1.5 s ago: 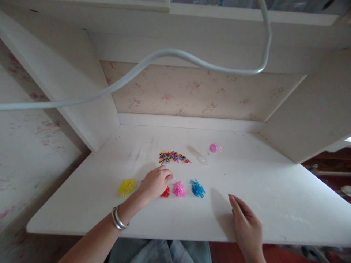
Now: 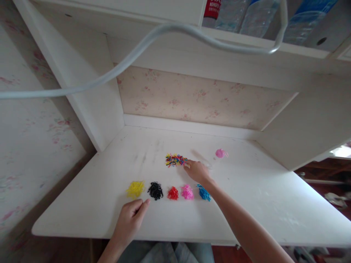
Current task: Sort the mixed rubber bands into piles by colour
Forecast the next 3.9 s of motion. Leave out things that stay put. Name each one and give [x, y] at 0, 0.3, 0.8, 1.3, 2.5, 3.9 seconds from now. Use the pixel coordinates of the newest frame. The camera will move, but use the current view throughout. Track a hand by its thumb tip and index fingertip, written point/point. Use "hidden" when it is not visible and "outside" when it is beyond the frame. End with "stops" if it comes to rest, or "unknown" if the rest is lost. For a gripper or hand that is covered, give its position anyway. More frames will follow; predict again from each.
left hand: [148, 202]/[136, 215] [149, 202]/[137, 215] [149, 201]/[138, 215] [148, 200]/[139, 214] [149, 200]/[141, 215] [185, 177]/[182, 181]
right hand: [186, 166]/[186, 163] [185, 164]/[184, 164] [184, 163]/[184, 163] [189, 164]/[186, 163] [190, 164]/[189, 163] [234, 185]/[229, 183]

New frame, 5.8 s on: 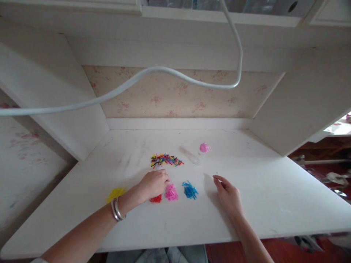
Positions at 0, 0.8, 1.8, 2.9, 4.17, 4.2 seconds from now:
left hand: [169, 182]/[168, 185] [164, 181]/[168, 183] [165, 189]/[170, 181] [134, 195]/[135, 201] [118, 208]/[104, 224] [118, 209]/[104, 225]
right hand: [216, 179]/[213, 178] [216, 179]/[213, 179] [215, 179]/[212, 179] [212, 181]/[210, 180] [160, 166]/[162, 168] [162, 167]/[164, 169]

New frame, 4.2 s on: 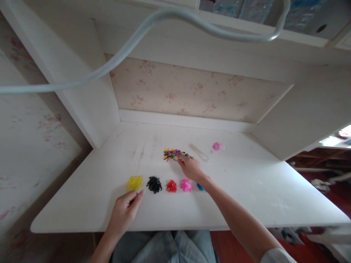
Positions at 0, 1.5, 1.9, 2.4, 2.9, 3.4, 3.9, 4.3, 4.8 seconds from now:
red rubber band: [192, 157] [193, 158] [194, 159] [199, 167] [173, 178] hidden hidden hidden hidden
red rubber band: hidden hidden hidden hidden hidden hidden hidden [169, 157] [173, 176]
left hand: [143, 194]/[132, 207] [142, 189]/[135, 203] [144, 189]/[137, 202] [144, 192]/[134, 205] [145, 192]/[137, 205] [145, 184]/[140, 198] [168, 163]/[166, 163] [169, 159]/[168, 161] [172, 176]/[171, 181]
right hand: [179, 160]/[179, 162] [197, 159]/[195, 162] [195, 159]/[195, 159] [201, 168]/[199, 169] [176, 177]/[173, 181] [176, 173]/[174, 177] [219, 178]/[216, 180] [221, 186]/[217, 188] [220, 187]/[216, 188]

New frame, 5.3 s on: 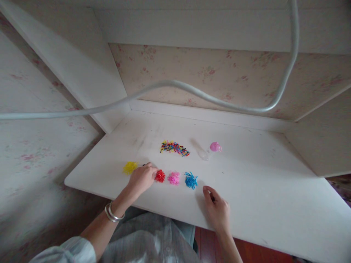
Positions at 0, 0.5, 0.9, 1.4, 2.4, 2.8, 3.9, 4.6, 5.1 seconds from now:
blue rubber band: hidden hidden hidden [183, 154] [196, 175] hidden hidden hidden hidden
red rubber band: hidden hidden hidden hidden [187, 156] [187, 156] [189, 156] [163, 161] [159, 172]
left hand: [155, 172]/[157, 174] [130, 167]/[130, 163] [121, 162]/[121, 159] [122, 163]/[122, 162] [125, 162]/[125, 161] [126, 159]/[125, 158] [188, 156]/[187, 158] [160, 163]/[161, 164] [156, 174]/[157, 177]
right hand: [205, 189]/[203, 189] [202, 183]/[200, 183] [186, 159]/[187, 158] [182, 155]/[184, 158] [198, 179]/[199, 178] [200, 183]/[200, 182] stops

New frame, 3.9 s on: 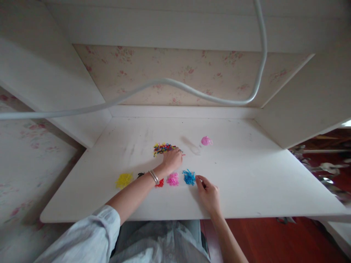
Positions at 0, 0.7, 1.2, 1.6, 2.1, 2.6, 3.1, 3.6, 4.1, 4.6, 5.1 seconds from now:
red rubber band: [183, 155] [160, 166] [157, 178] hidden hidden hidden hidden hidden hidden hidden hidden
black rubber band: hidden hidden hidden hidden [150, 154] [149, 153] [149, 151] [147, 156] [139, 175] hidden hidden
left hand: [182, 155]/[181, 157] [157, 168]/[158, 170] [155, 181]/[156, 183] [136, 178]/[138, 177] [117, 187]/[119, 186] [117, 188]/[120, 186] [120, 190]/[122, 187] [121, 190]/[122, 187] [121, 190]/[123, 187] [129, 179]/[132, 178] [151, 156]/[152, 154]
right hand: [198, 179]/[195, 178] [198, 180]/[196, 179] [197, 180]/[196, 179] [198, 179]/[198, 178] [162, 165]/[162, 167] [152, 155]/[154, 157] [151, 153]/[155, 155] [151, 158]/[153, 159] [144, 176]/[145, 180] [194, 175]/[196, 175] [201, 176]/[201, 176]

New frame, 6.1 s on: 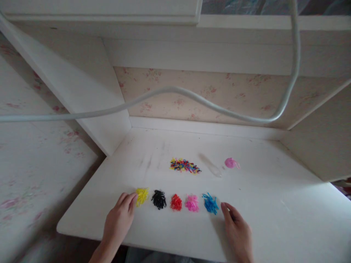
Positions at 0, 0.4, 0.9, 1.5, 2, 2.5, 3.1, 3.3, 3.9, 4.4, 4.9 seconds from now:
yellow rubber band: hidden hidden [194, 173] [200, 172] [145, 188] hidden hidden hidden hidden hidden hidden
yellow rubber band: hidden hidden hidden hidden hidden hidden [171, 169] [172, 168] [163, 173] [134, 196] hidden
left hand: [136, 199]/[137, 196] [138, 206]/[138, 203] [138, 204]/[138, 212] [139, 201]/[141, 209] [134, 205]/[133, 217] [140, 203]/[139, 213] [170, 174]/[170, 168] [171, 170]/[170, 168] [160, 173]/[160, 174] [132, 199]/[131, 197] [132, 205]/[132, 201]
right hand: [222, 205]/[221, 204] [222, 199]/[219, 200] [196, 173]/[195, 172] [202, 173]/[201, 176] [149, 188]/[148, 193] [180, 192]/[178, 193] [233, 213]/[232, 210] [233, 212]/[231, 210] [231, 215]/[228, 212] [220, 201]/[217, 200] [197, 173]/[195, 173]

